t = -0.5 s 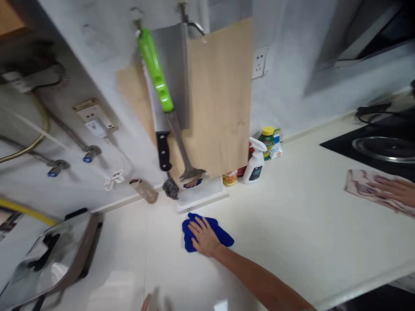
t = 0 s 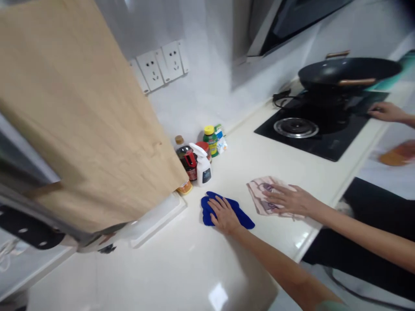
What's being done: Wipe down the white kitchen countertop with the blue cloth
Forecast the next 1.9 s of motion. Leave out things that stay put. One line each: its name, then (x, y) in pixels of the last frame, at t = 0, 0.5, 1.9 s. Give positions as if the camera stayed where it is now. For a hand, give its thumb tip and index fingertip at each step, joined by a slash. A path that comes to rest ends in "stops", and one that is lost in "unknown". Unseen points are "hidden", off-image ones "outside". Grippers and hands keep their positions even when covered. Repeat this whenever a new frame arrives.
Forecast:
blue cloth: (225, 213) (257, 235) outside
right hand: (210, 215)/(207, 203) (242, 231)/(240, 216) outside

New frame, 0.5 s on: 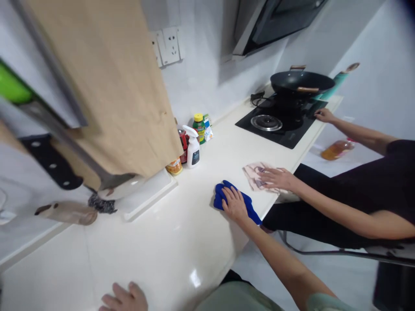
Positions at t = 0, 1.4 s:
blue cloth: (235, 202) (183, 288)
right hand: (224, 200)/(223, 189) (223, 271)/(215, 261)

